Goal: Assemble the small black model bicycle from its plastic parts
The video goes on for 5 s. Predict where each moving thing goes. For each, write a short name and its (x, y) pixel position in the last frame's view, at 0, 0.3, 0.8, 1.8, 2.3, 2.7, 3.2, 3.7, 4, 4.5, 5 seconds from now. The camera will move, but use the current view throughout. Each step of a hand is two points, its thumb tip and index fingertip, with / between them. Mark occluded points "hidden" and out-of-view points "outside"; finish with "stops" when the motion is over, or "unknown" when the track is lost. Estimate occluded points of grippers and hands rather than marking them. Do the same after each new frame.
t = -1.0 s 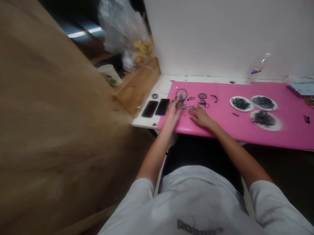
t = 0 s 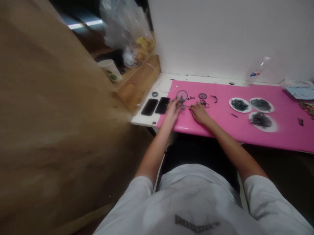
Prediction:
small black model bicycle: (179, 102) (179, 102) (180, 102) (181, 104) (184, 104) (185, 105) (185, 105) (185, 106) (186, 106) (187, 106) (197, 108)
left hand: (180, 98)/(178, 98) (181, 98)/(179, 98) (181, 99)/(180, 99) (182, 99)/(180, 100) (186, 100)/(183, 99) (188, 101)/(186, 100) (186, 102)/(185, 103) (187, 104)/(185, 104) (188, 104)/(186, 105) (190, 105)/(187, 104) (201, 106)/(197, 103)
right hand: (192, 111)/(187, 108) (193, 111)/(190, 108) (196, 111)/(196, 103) unknown

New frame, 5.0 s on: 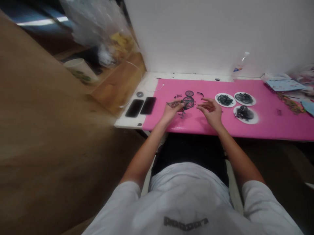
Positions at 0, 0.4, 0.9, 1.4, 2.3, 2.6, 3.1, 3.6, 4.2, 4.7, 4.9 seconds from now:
small black model bicycle: (183, 106) (189, 111) (192, 112) stops
left hand: (185, 103)/(182, 101) (194, 110)/(190, 107) (196, 112)/(193, 109) (197, 113)/(193, 110) (195, 113)/(194, 109) (195, 112)/(193, 109) (197, 114)/(195, 109) stops
right hand: (197, 108)/(202, 100) (197, 110)/(203, 100) (198, 110)/(203, 102) (198, 109)/(204, 103) (197, 110)/(197, 110) (197, 111)/(198, 108) (198, 113)/(204, 107) (198, 113)/(204, 109) (196, 115)/(203, 107) stops

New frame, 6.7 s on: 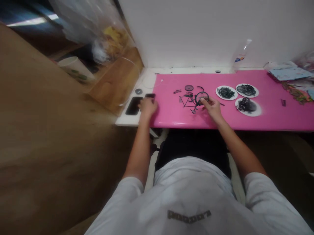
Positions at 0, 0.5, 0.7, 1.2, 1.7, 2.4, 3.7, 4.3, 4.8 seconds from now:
small black model bicycle: (194, 101) (195, 101) (195, 101) (195, 101) (194, 101) (193, 102) (191, 106) stops
left hand: (156, 100)/(155, 101) (159, 104)/(154, 102) (159, 105)/(154, 100) (158, 105)/(154, 100) (157, 101)/(150, 96) (174, 97)/(182, 98) (190, 107)/(190, 104) (190, 106)/(190, 103) (191, 108)/(194, 103)
right hand: (200, 98)/(200, 100) (202, 97)/(201, 99) (202, 98)/(202, 99) (202, 97)/(202, 99) (201, 97)/(201, 99) (200, 98)/(200, 100) (192, 105)/(193, 102) stops

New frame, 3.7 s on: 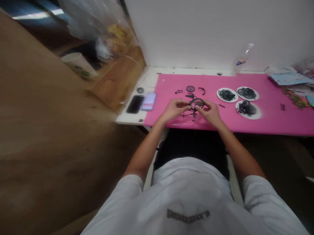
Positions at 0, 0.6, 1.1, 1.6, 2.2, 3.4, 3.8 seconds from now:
small black model bicycle: (192, 107) (193, 106) (193, 105) (193, 105) (192, 105) (188, 102) (182, 99)
left hand: (192, 108)/(192, 104) (192, 107)/(192, 104) (193, 108)/(196, 104) (194, 108)/(196, 104) (192, 108)/(198, 102) (191, 103)/(191, 98) (183, 98)/(180, 96)
right hand: (194, 106)/(195, 103) (195, 106)/(196, 101) (195, 108)/(195, 102) (196, 108)/(195, 103) (199, 106)/(196, 102) (205, 101)/(202, 97) (203, 103)/(201, 101)

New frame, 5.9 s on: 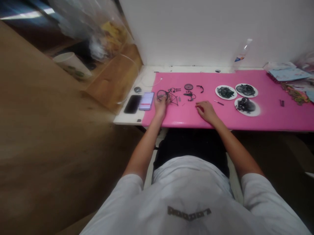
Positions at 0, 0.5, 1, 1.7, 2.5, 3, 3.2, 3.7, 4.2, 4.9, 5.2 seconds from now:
small black model bicycle: (168, 97) (168, 97) (168, 96) (167, 94) (168, 94) (169, 94) (169, 94) (168, 94) (170, 92) (194, 103) (196, 103)
right hand: (197, 108)/(195, 107) (198, 106)/(194, 106) (199, 106)/(194, 105) (197, 106)/(195, 103) (184, 96)/(183, 93) (182, 95)/(181, 96) (182, 95)/(181, 95) (184, 94)/(182, 93) (192, 96)/(191, 100) (202, 104)/(199, 106) (201, 104)/(198, 107)

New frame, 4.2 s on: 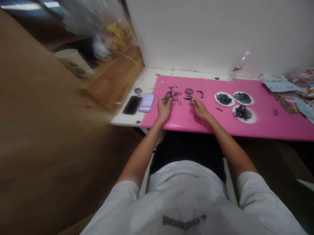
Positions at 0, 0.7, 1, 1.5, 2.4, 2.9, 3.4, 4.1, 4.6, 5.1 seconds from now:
small black model bicycle: (171, 96) (196, 108) (197, 108) (197, 109) (195, 107) (196, 107) (194, 107) (195, 106) stops
left hand: (173, 98)/(167, 99) (197, 112)/(194, 109) (199, 113)/(196, 110) (200, 112)/(196, 110) (199, 111)/(195, 109) (198, 111)/(194, 109) (197, 110)/(193, 108) (196, 111)/(194, 107) stops
right hand: (192, 101)/(191, 105) (204, 110)/(200, 111) (203, 110)/(199, 112) (202, 110)/(198, 112) (198, 109)/(197, 111) stops

